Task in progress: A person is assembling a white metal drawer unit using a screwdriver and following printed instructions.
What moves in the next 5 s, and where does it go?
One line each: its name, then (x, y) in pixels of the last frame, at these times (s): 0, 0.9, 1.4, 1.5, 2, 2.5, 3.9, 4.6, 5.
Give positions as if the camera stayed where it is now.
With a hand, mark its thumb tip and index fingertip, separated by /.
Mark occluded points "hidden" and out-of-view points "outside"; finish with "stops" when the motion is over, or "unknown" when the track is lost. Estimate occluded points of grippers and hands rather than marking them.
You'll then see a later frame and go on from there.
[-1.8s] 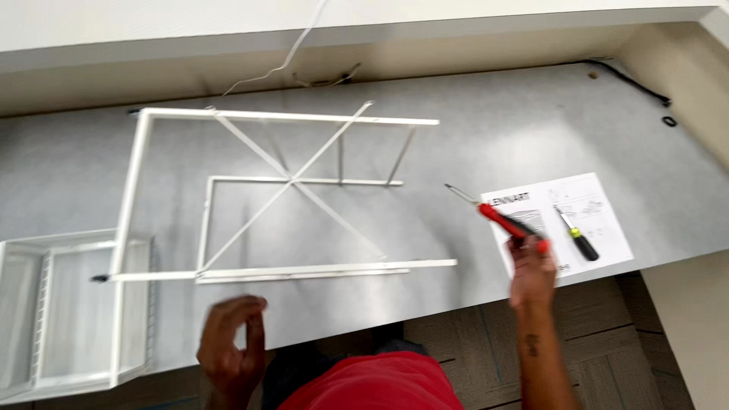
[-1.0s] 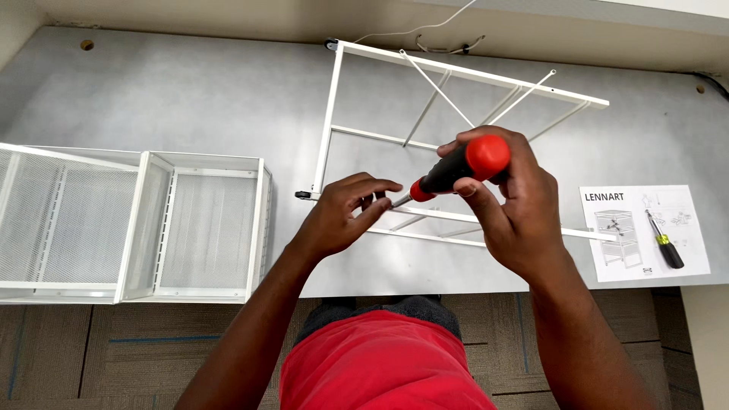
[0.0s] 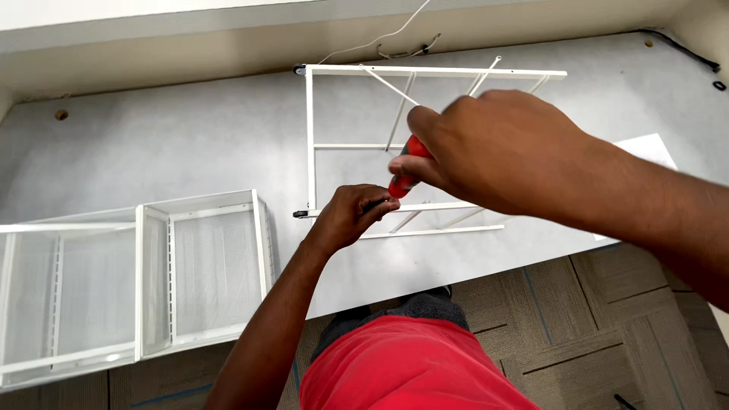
right hand: (397, 171)/(444, 148) (408, 159)/(409, 127) (399, 148)/(423, 133) (397, 162)/(392, 126) (410, 158)/(406, 141) (395, 163)/(427, 133) (406, 155)/(399, 141) (392, 166)/(403, 142) (404, 170)/(409, 146)

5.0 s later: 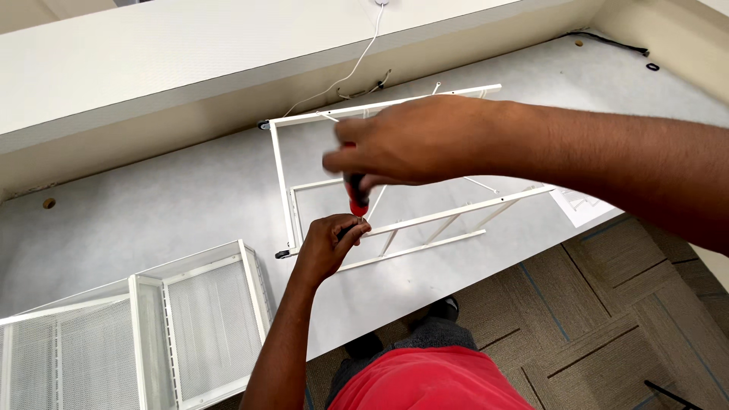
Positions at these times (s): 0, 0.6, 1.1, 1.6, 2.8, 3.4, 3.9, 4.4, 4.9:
red and black screwdriver: (358, 190) (358, 186) (367, 214) (531, 252) (595, 376) (569, 287) (548, 276) (492, 319) (492, 273)
white X-shaped cross brace: (402, 151) (402, 151) (402, 151) (402, 151) (402, 151) (402, 151) (393, 170) (341, 229) outside
left hand: (367, 225)/(360, 242) (367, 225)/(361, 241) (367, 236)/(358, 237) (378, 251)/(382, 251) (568, 234)/(563, 221) (495, 161)/(492, 156) (412, 173)/(390, 174) (349, 229)/(348, 233) outside
right hand: (359, 195)/(361, 173) (366, 182)/(353, 161) (369, 205)/(352, 203) (589, 214)/(569, 203) (621, 354)/(595, 349) (577, 259)/(560, 266) (550, 244)/(533, 255) (524, 251)/(506, 262) (487, 245)/(477, 259)

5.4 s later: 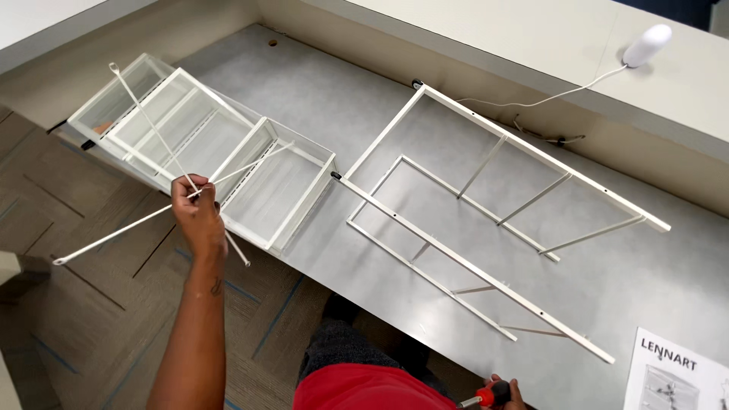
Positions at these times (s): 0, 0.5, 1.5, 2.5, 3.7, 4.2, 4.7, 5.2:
red and black screwdriver: (487, 396) (456, 403) (442, 407) (535, 403) (629, 314) (581, 357) (663, 405) (663, 405)
white metal drawer frame: (484, 222) (484, 222) (491, 219) (490, 260) (553, 234) (552, 236) (560, 233) (562, 241)
white X-shaped cross brace: (197, 191) (245, 168) (278, 186) stops
black caster wheel: (336, 175) (336, 175) hidden (436, 373) (625, 392) (625, 389) (652, 398) (651, 394)
left hand: (210, 187)/(205, 187) (254, 167)/(254, 163) (370, 186)/(375, 206) (374, 217)/(366, 237) (443, 280)/(440, 303) (444, 279)/(444, 301) (462, 283)/(461, 304) (469, 286)/(471, 316)
right hand: (518, 371)/(492, 369) (482, 383)/(459, 375) outside/(455, 404) (475, 363)/(482, 377) (627, 324)/(613, 333) (573, 366)/(583, 370) (507, 331)/(528, 287) (481, 282)/(494, 253)

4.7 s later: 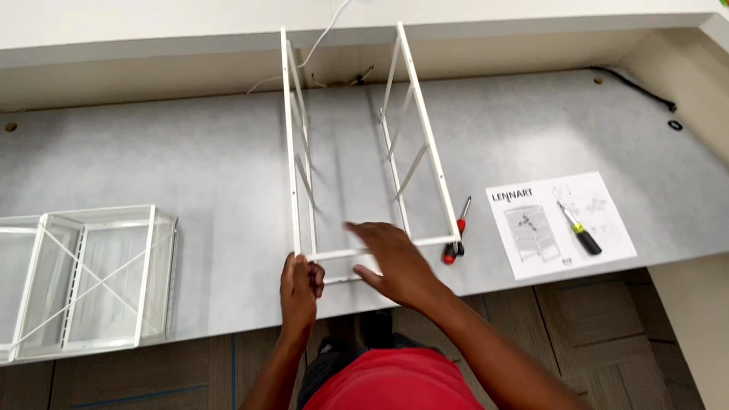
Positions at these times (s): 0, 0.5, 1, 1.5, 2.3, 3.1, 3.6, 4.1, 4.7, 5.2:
black caster wheel: (460, 248) (460, 245) (462, 240) (453, 250) (409, 274) (393, 278) hidden hidden (436, 262) (493, 252)
black caster wheel: hidden hidden hidden (378, 314) (548, 240) (580, 230) (599, 224) stops
left hand: (301, 257)/(311, 273) (302, 257)/(317, 279) (320, 280)/(335, 307) (382, 313)/(380, 323) (400, 291)/(402, 291) (386, 276)/(402, 282) (440, 247)/(457, 262) (437, 244)/(441, 265) (465, 250)/(465, 266) (472, 286)/(469, 284)
right hand: (353, 270)/(346, 226) (323, 243)/(321, 213) (324, 240)/(323, 213) (384, 302)/(382, 284) (529, 244)/(539, 239) (570, 230)/(577, 230) (433, 198)/(427, 216) (421, 178)/(421, 200) (461, 213)/(436, 226) (570, 251)/(565, 251)

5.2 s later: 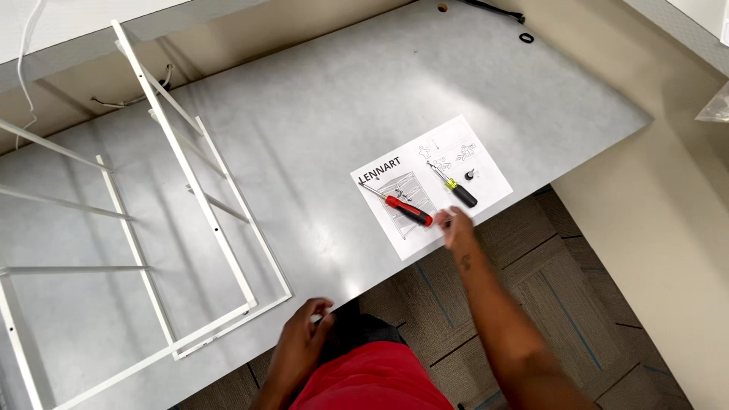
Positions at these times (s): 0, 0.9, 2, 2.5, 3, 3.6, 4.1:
red and black screwdriver: (399, 206) (393, 205) (342, 337) (315, 373) (314, 378) (305, 393) (306, 386)
black caster wheel: (371, 243) (463, 186) stops
left hand: (332, 315)/(335, 307) (278, 330)/(287, 326) (287, 339)/(297, 321) (282, 334)/(297, 348) (282, 331)/(294, 348) (277, 322)/(286, 340) (273, 316)/(280, 333)
right hand: (452, 207)/(446, 208) (399, 222)/(410, 209) (359, 361)/(355, 349) (337, 392)/(325, 380) (346, 387)/(317, 392) (342, 395)/outside outside/(345, 396)

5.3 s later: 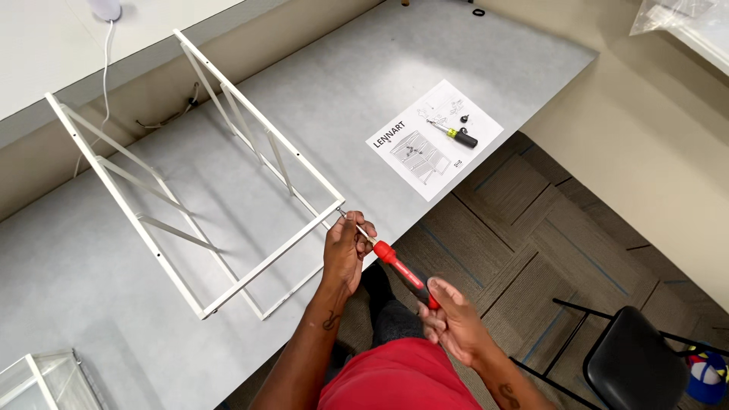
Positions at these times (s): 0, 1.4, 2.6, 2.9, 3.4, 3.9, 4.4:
left hand: (351, 211)/(362, 222) (355, 210)/(366, 223) (335, 200)/(353, 203) (339, 203)/(356, 207) (331, 204)/(350, 208) (332, 201)/(350, 204) (332, 202)/(346, 204)
right hand: (432, 284)/(424, 283) (432, 287)/(419, 288) (413, 295)/(426, 281) (433, 280)/(415, 276) (407, 301)/(418, 282) (406, 293)/(417, 272) (412, 281)/(406, 287)

